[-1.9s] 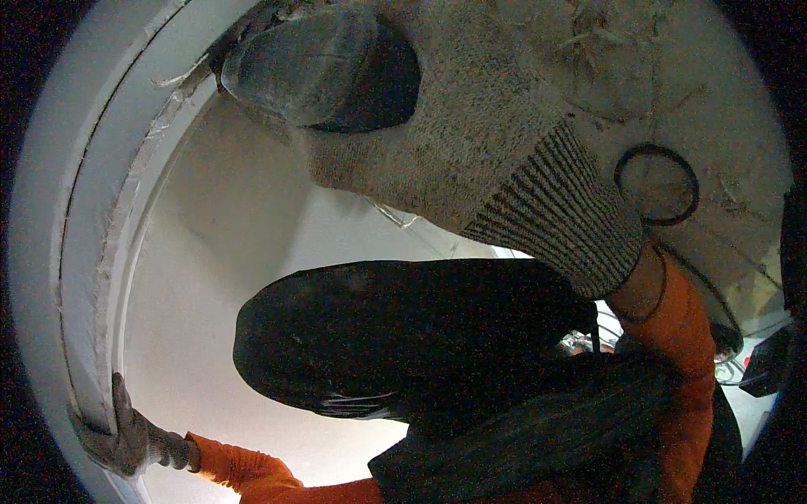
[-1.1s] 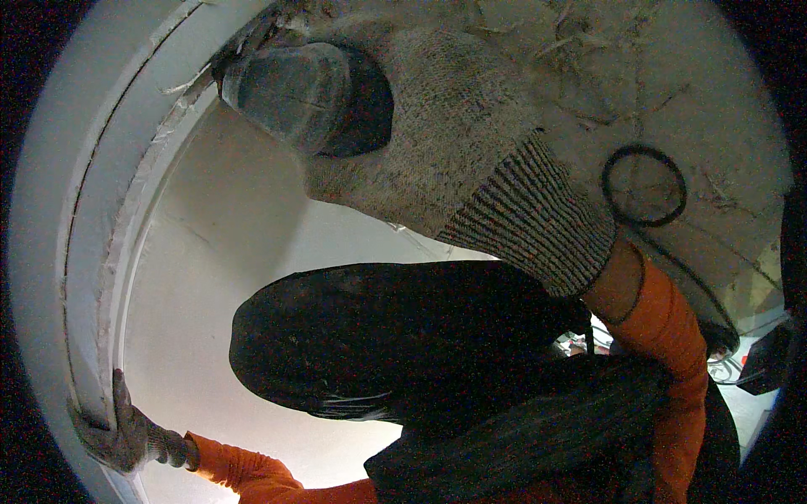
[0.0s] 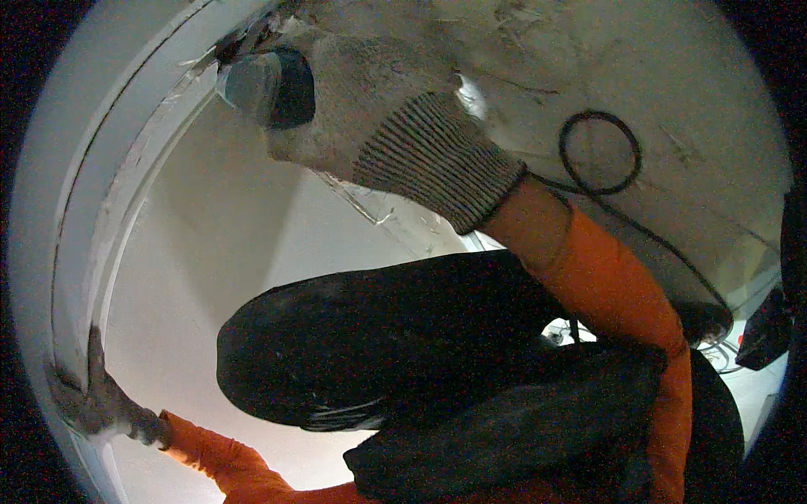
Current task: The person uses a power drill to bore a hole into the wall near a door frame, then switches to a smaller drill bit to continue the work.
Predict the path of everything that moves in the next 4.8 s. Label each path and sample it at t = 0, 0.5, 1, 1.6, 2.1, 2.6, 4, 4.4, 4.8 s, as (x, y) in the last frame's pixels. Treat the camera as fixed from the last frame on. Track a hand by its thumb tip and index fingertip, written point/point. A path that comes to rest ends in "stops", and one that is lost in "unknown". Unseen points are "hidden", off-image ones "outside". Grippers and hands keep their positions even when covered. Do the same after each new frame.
teal corded power drill: (266, 87) (248, 82) (281, 98) (415, 178) (390, 188) (410, 181) (439, 225) (431, 258) (438, 273)
small black screw: hidden hidden hidden hidden hidden hidden hidden (273, 28) (320, 66)
right hand: (290, 117)/(300, 41) (235, 141)/(261, 55) (309, 136)/(316, 86) (523, 303)/(557, 235) (757, 323)/(768, 316) (770, 310)/(779, 294) (592, 306)/(661, 275) (310, 31)/(322, 26) (283, 50)/(323, 47)

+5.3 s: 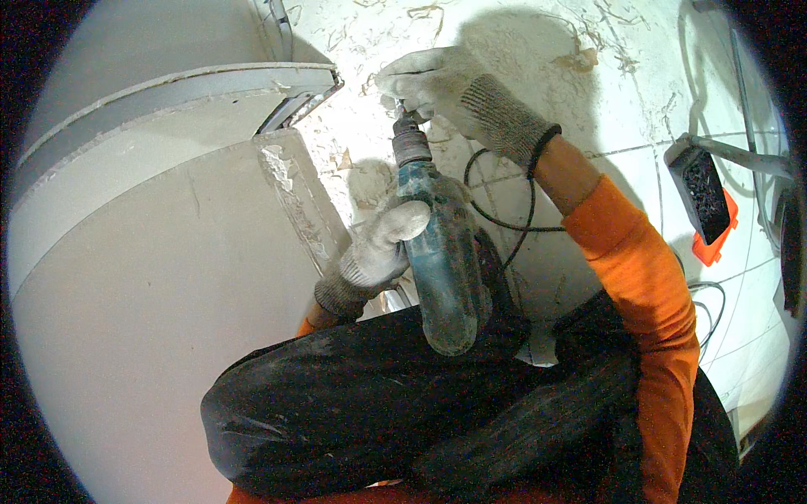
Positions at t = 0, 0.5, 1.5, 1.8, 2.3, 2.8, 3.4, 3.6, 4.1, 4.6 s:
teal corded power drill: (441, 249) (436, 232) (389, 140) (383, 124) (362, 110) (350, 109) stops
small black screw: (401, 102) (368, 88) hidden hidden hidden hidden hidden hidden hidden hidden
left hand: (416, 209)/(455, 191) (394, 189)/(433, 174) (318, 142)/(338, 158) (88, 154)/(76, 145) (65, 169)/(44, 147) (75, 185)/(46, 149) (69, 179)/(43, 154) (69, 179)/(43, 153) (84, 191)/(52, 158) (78, 186)/(48, 154)
right hand: (388, 82)/(388, 97) (411, 123)/(405, 106) (403, 145)/(397, 144) (386, 109)/(384, 115) (365, 94)/(360, 115) (349, 99)/(345, 119) (344, 101)/(337, 120) (342, 99)/(339, 121) (337, 113)/(340, 125) (340, 111)/(342, 127)

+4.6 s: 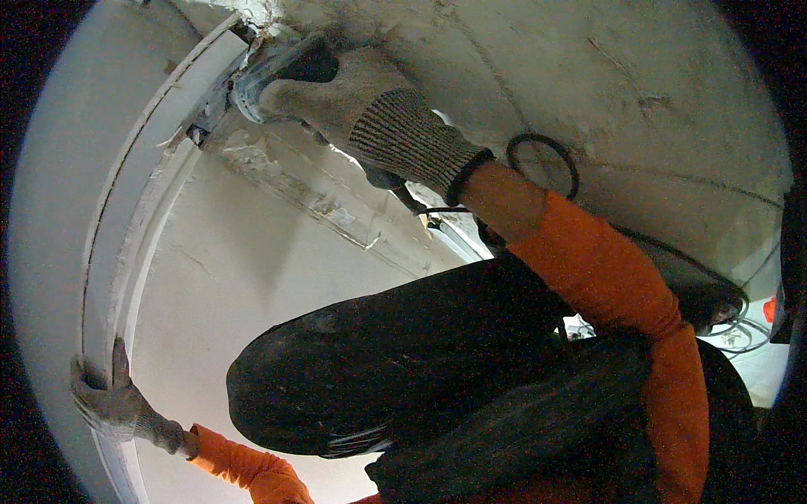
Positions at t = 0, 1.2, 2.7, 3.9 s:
teal corded power drill: (280, 77) (284, 79) (280, 87) (312, 118)
left hand: (108, 341)/(76, 357) (109, 340)/(77, 359) (116, 352)/(87, 370) (91, 340)/(66, 351)
right hand: (273, 102)/(296, 103) (266, 105)/(297, 90) (261, 134)/(306, 102) (290, 165)/(285, 105)

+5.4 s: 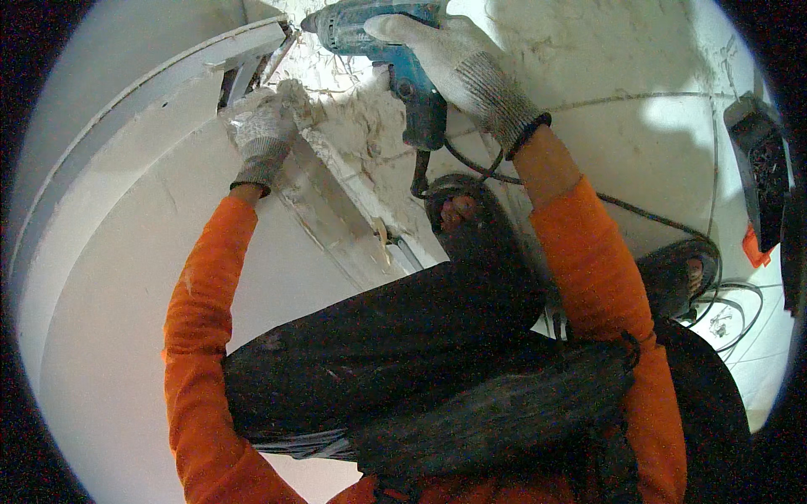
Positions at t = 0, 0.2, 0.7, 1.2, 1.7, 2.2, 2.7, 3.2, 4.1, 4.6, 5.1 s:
teal corded power drill: (385, 40) (378, 40) (385, 40) (384, 38) (380, 42) (381, 45) (383, 48) (383, 50) (383, 52) (373, 53) (328, 78)
left hand: (272, 96)/(265, 94) (271, 95)/(263, 95) (272, 80)/(261, 70) (294, 72)/(287, 72) (296, 52)/(306, 52) (275, 46)/(288, 52) (273, 48)/(285, 48) (270, 52)/(284, 51) (306, 66)/(301, 61) (317, 61)/(316, 43) (290, 75)/(315, 63)
right hand: (376, 23)/(384, 34) (377, 33)/(404, 45) (373, 38)/(378, 39) (376, 31)/(381, 43) (380, 30)/(377, 31) (380, 34)/(378, 38) (377, 41)/(376, 43) (377, 45)/(378, 43) (378, 44)/(376, 42) (367, 40)/(360, 43) (313, 75)/(325, 83)

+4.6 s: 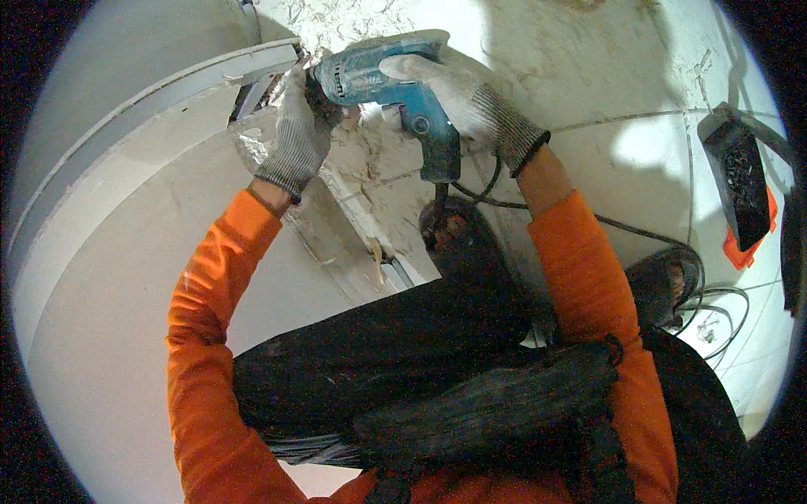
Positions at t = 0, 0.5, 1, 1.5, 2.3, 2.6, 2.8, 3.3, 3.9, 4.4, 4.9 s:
teal corded power drill: (385, 81) (342, 100) (333, 96) (304, 103) (308, 95) (304, 97) (302, 101) (304, 98) (301, 88) stops
left hand: (333, 84)/(333, 67) (309, 93)/(330, 86) (299, 133)/(309, 134) (266, 147)/(282, 140) (287, 131)/(296, 131) (305, 149)/(306, 144) (303, 156)/(302, 147) (281, 148)/(280, 138) (90, 220)/(60, 182) (88, 217)/(54, 196) (89, 217)/(58, 195)
right hand: (386, 66)/(376, 69) (332, 93)/(340, 104) (309, 103)/(316, 102) (300, 97)/(312, 102) (297, 83)/(300, 97) (294, 87)/(307, 107) (295, 85)/(304, 101) (288, 95)/(300, 115) (283, 92)/(305, 115) (282, 97)/(305, 114) (282, 95)/(301, 107)

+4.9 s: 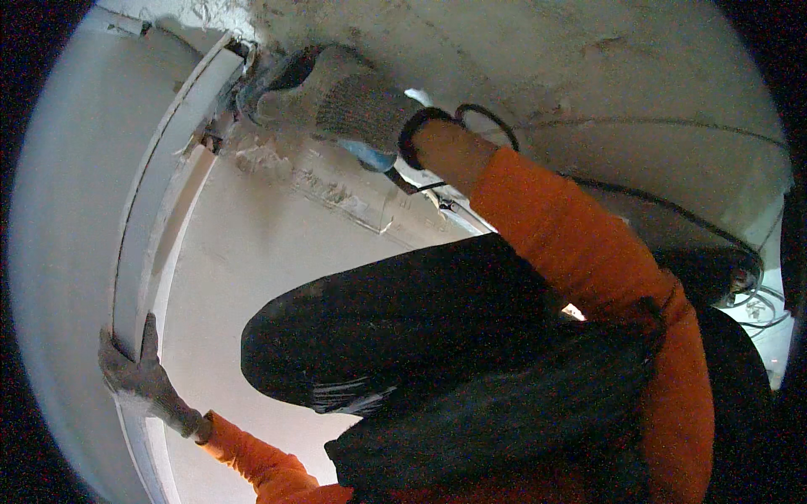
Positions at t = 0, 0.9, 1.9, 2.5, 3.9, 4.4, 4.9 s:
teal corded power drill: (277, 88) (280, 87) (354, 64) (402, 6) (374, 14) (372, 18) (370, 28)
left hand: (144, 319)/(106, 326) (145, 315)/(109, 323) (138, 304)/(109, 307) (302, 71)/(275, 56) (292, 80)/(279, 69) (294, 56)/(309, 57) (275, 58)/(294, 46)
right hand: (255, 114)/(288, 99) (243, 123)/(293, 119) (316, 47)/(336, 49) (391, 5)/(392, 28) (386, 10)/(400, 30) (384, 15)/(399, 32) (384, 17)/(395, 39)

